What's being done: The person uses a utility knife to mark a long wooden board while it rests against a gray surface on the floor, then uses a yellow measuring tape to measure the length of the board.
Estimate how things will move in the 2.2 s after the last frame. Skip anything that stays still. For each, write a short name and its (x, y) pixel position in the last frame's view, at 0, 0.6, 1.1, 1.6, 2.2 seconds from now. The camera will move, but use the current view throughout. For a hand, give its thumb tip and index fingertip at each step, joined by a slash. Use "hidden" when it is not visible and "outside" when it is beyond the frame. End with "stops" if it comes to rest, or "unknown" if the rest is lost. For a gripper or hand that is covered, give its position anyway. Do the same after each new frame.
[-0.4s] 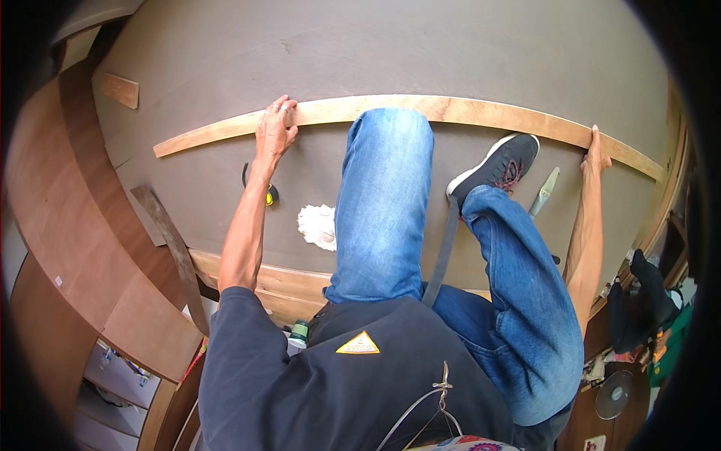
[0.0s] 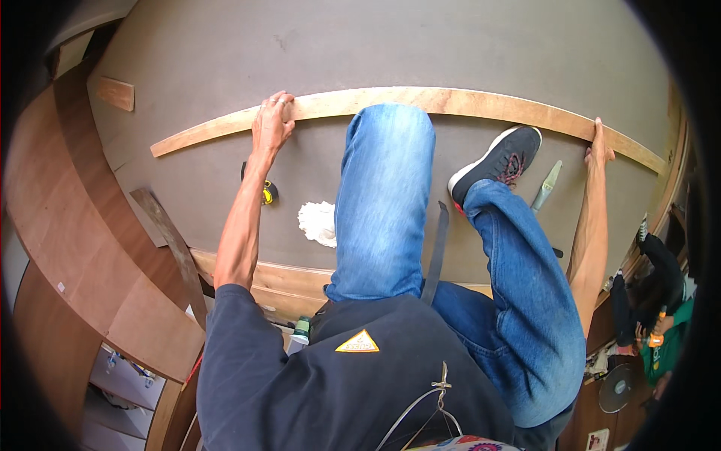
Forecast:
left hand: (290, 122)/(291, 100) (292, 121)/(290, 98) (292, 121)/(290, 99) (290, 120)/(290, 99) (273, 119)/(245, 114)

